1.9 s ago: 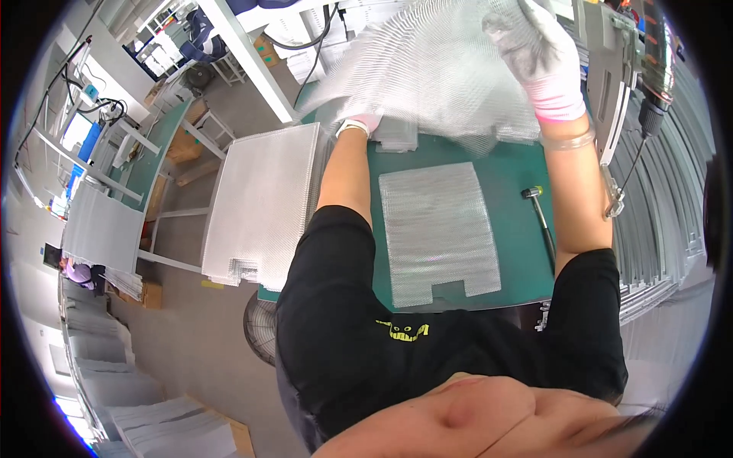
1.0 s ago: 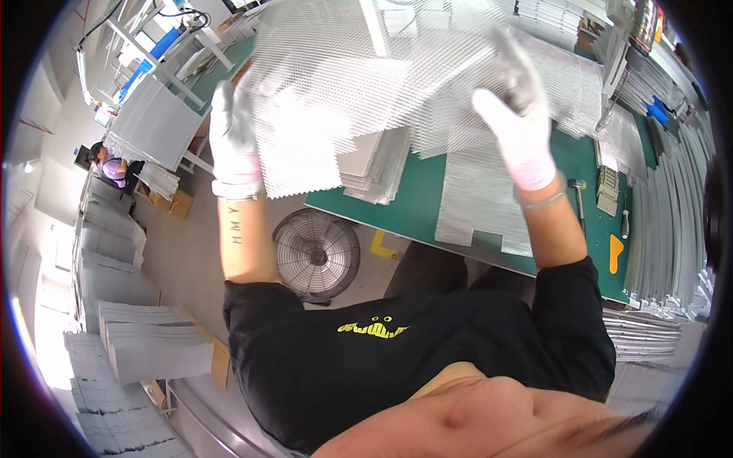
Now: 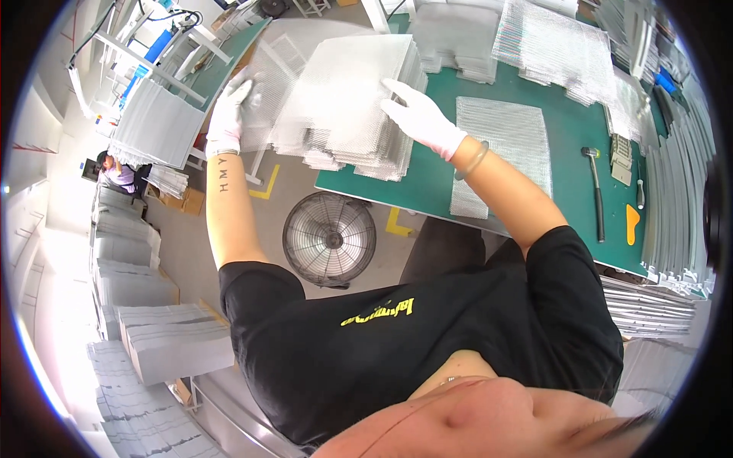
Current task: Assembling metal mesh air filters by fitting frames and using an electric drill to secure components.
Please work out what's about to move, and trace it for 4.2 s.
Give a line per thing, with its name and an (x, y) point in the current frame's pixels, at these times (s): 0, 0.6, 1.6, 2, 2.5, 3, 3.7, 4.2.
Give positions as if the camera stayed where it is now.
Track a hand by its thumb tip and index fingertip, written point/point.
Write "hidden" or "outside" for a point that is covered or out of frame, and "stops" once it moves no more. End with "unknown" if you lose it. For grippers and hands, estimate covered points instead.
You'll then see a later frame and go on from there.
notched metal mesh sheet: (321, 92) (327, 90) (506, 138) (511, 151) (507, 152) (518, 147) (518, 147) hidden
notched coarse metal mesh sheet: hidden hidden hidden hidden hidden (554, 60) (562, 57) (515, 127)
left hand: (253, 80)/(251, 70) (276, 84)/(263, 72) (466, 158)/(454, 118) (479, 161)/(467, 129) (473, 168)/(462, 138) (473, 164)/(467, 134) (523, 173)/(517, 147) (486, 178)/(472, 152)
right hand: (384, 102)/(385, 83) (366, 89)/(376, 70) (545, 193)/(559, 155) (539, 189)/(550, 161) (531, 195)/(543, 169) (611, 131)/(623, 130) (631, 110)/(656, 110) (570, 199)/(592, 164)

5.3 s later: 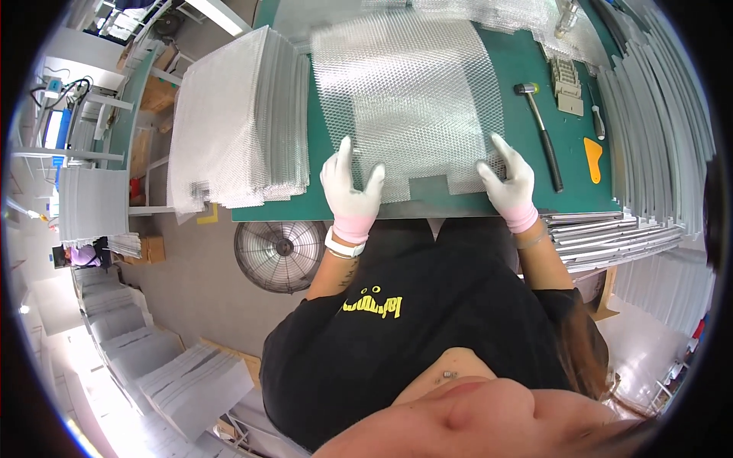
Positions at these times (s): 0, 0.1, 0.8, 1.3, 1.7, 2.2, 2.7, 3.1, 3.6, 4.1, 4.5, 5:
notched coarse metal mesh sheet: (410, 103) (409, 90) (415, 119) (416, 119) (421, 125) (421, 149) (421, 149) (421, 149) (421, 149) (435, 169) (441, 166) (440, 131)
gray-beige plastic latch: hidden hidden hidden hidden (566, 93) (508, 174) (442, 222) (437, 228) (434, 218) (471, 231) (463, 228) (450, 209)
left hand: (383, 168)/(348, 138) (381, 169)/(347, 140) (386, 170)/(365, 140) (390, 172)/(370, 142) (387, 181)/(386, 145) (409, 243)/(420, 240) (411, 219)/(419, 219) (424, 225)/(433, 231) (428, 265)/(434, 263) (469, 220)/(479, 188) (465, 223)/(475, 193) (455, 229)/(475, 207)
right hand: (481, 162)/(493, 134) (483, 162)/(495, 133) (475, 170)/(477, 145) (473, 172)/(475, 149) (565, 108)/(566, 85) (506, 189)/(509, 178) (446, 225)/(437, 218) (459, 215)/(454, 218) (453, 223)/(438, 225) (483, 220)/(473, 217) (478, 211)/(466, 209) (554, 287)/(560, 298)

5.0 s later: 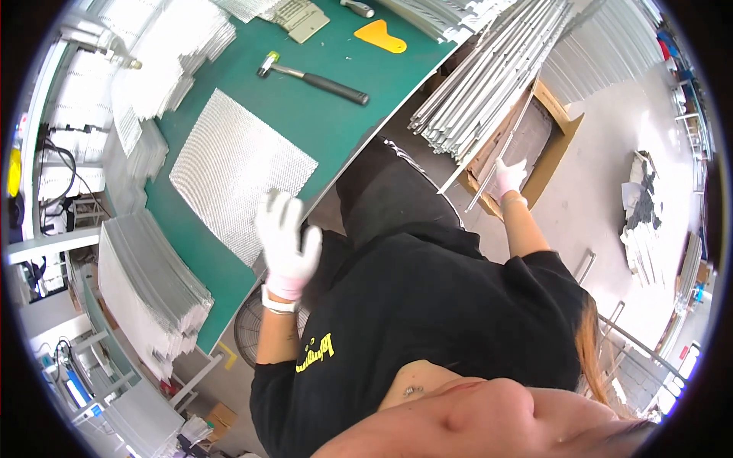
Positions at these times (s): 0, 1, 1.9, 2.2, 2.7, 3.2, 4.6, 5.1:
notched coarse metal mesh sheet: (238, 172) (238, 172) (238, 172) (238, 172) (230, 155) (230, 160) (189, 185) (108, 245)
gray-beige plastic latch: (336, 202) (290, 197) (290, 197) (276, 199) (262, 170) (266, 171) (289, 196) (238, 251)
bendable aluminum frame strip: (502, 155) (440, 177) (359, 195) (362, 187) (358, 184) (358, 185) (376, 231) (310, 245)
left hand: (313, 229)/(299, 202) (301, 273)/(335, 235) (315, 234)/(305, 221) (301, 179)/(317, 160) (289, 142)/(293, 130) (294, 141)/(298, 133) (242, 309)/(206, 301) (197, 374)/(172, 360)
right hand: (502, 159)/(518, 161) (550, 99)/(538, 94) (286, 144)/(289, 152) (344, 176)/(329, 143) (335, 173)/(321, 145) (335, 178)/(321, 150) (315, 185)/(299, 160) (260, 237)/(209, 213)

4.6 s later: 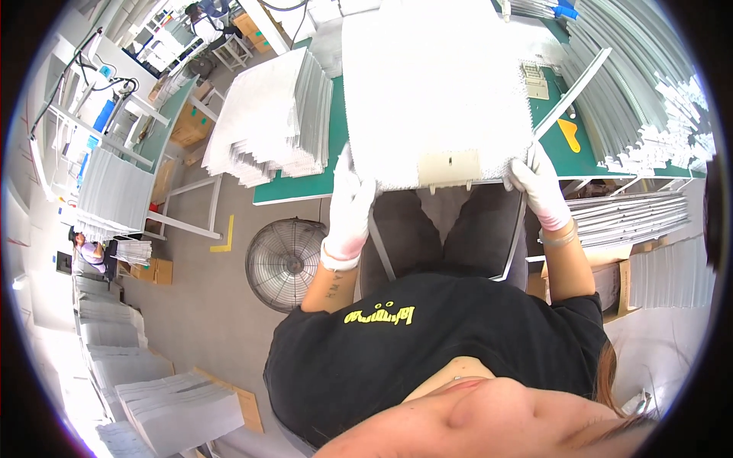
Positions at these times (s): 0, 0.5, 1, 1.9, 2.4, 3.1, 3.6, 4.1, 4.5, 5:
notched coarse metal mesh sheet: (435, 86) (356, 48) outside (432, 58) (435, 106) (461, 247) (458, 126) (443, 114) (468, 216) (465, 254)
gray-beige plastic latch: (449, 167) (392, 158) (436, 69) (439, 138) (439, 163) (449, 177) (449, 158) (438, 160) (441, 158) (443, 180)
bendable aluminum frame strip: (521, 212) (513, 165) (515, 112) (503, 106) (511, 99) (528, 183) (514, 87) (506, 77) (523, 135) (528, 180)
left hand: (373, 182)/(355, 150) (285, 176)/(273, 149) (366, 67)/(362, 62) (368, 86)/(361, 80) (381, 115)/(372, 97) (430, 195)/(439, 175) (365, 103)/(363, 88) (365, 76)/(352, 75) (396, 211)/(414, 193) (381, 176)/(398, 172)
right hand: (513, 157)/(507, 141) (490, 137)/(477, 99) (507, 59)/(522, 78) (510, 65)/(507, 49) (506, 93)/(501, 77) (553, 241)/(561, 223) (490, 122)/(520, 91) (504, 95)/(513, 77) (570, 186)/(554, 178) (547, 229)/(563, 213)

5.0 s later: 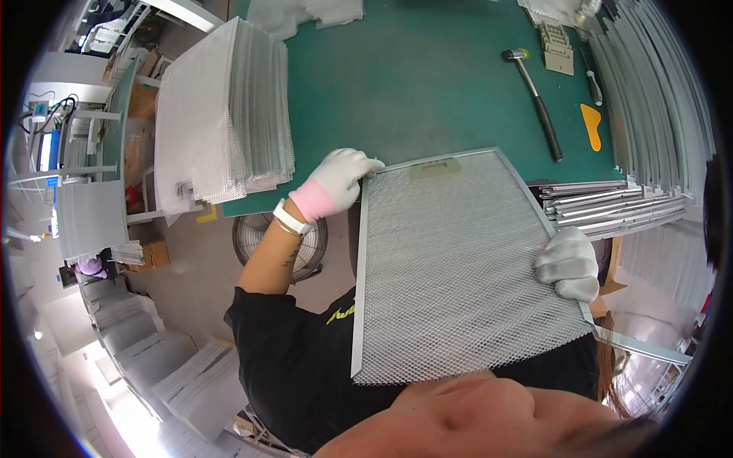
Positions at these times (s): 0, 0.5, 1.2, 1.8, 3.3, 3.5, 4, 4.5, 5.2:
notched coarse metal mesh sheet: (458, 266) (459, 270) (470, 162) (461, 259) (428, 111) (430, 116) (437, 125) (418, 148) (408, 122)
gray-beige plastic latch: (435, 169) hidden hidden (429, 172) (429, 172) (428, 174) (435, 190) (419, 201) (405, 194)
bendable aluminum frame strip: (541, 220) (539, 222) (630, 151) (542, 207) (553, 121) (559, 116) (564, 131) (549, 168) (533, 161)
left hand: (360, 176)/(381, 167) (467, 174)/(480, 157) (354, 217)/(335, 191) (386, 218)/(399, 188) (300, 119)/(303, 104) (300, 120)/(303, 114) (304, 109)/(305, 109) (333, 110)/(301, 84) (305, 76)/(257, 66)
right hand: (547, 296)/(568, 281) (545, 298)/(564, 283) (585, 147)/(565, 127) (569, 253)/(557, 234) (557, 78)/(577, 44) (563, 63)/(632, 17) (606, 77)/(581, 8) (551, 106)/(496, 63) (487, 61)/(386, 29)

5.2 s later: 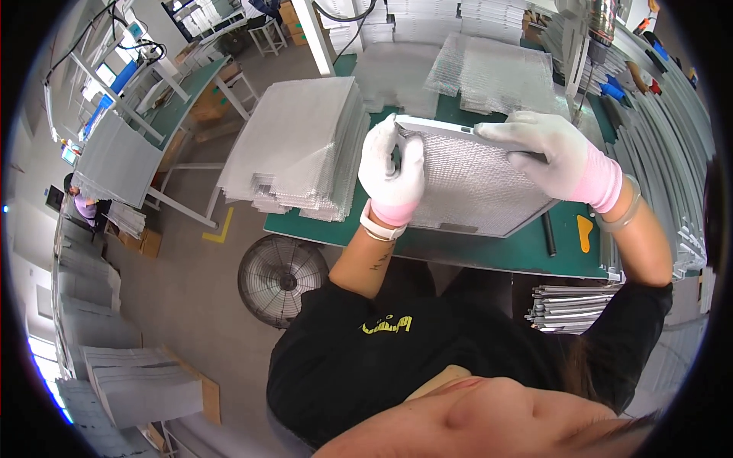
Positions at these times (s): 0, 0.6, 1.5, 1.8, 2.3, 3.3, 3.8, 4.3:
notched coarse metal mesh sheet: (472, 183) (465, 190) (446, 178) (469, 171) (462, 168) (455, 169) (462, 166) (464, 155)
gray-beige plastic latch: (458, 228) (455, 232) (429, 179) (421, 164) (414, 162) (401, 158) (408, 153) (414, 138)
bendable aluminum frame strip: (536, 214) (536, 219) (542, 217) (546, 209) (537, 205) (536, 202) (551, 182) (551, 176)
black-handled mallet: (547, 227) (547, 227) (560, 212) (585, 245) (544, 237) (633, 215) (551, 216) (552, 217)
left hand: (414, 140)/(392, 119) (413, 146)/(396, 123) (548, 189)/(564, 189) (548, 187)/(564, 165) (539, 181)/(537, 173) (543, 191)/(531, 180) (558, 185)/(548, 174) (554, 173)/(549, 168)
right hand: (520, 157)/(482, 128) (510, 168)/(484, 143) (550, 231)/(551, 216) (571, 250)/(566, 238) (537, 248)/(530, 239) (626, 244)/(633, 210) (555, 224)/(560, 201) (631, 2)/outside

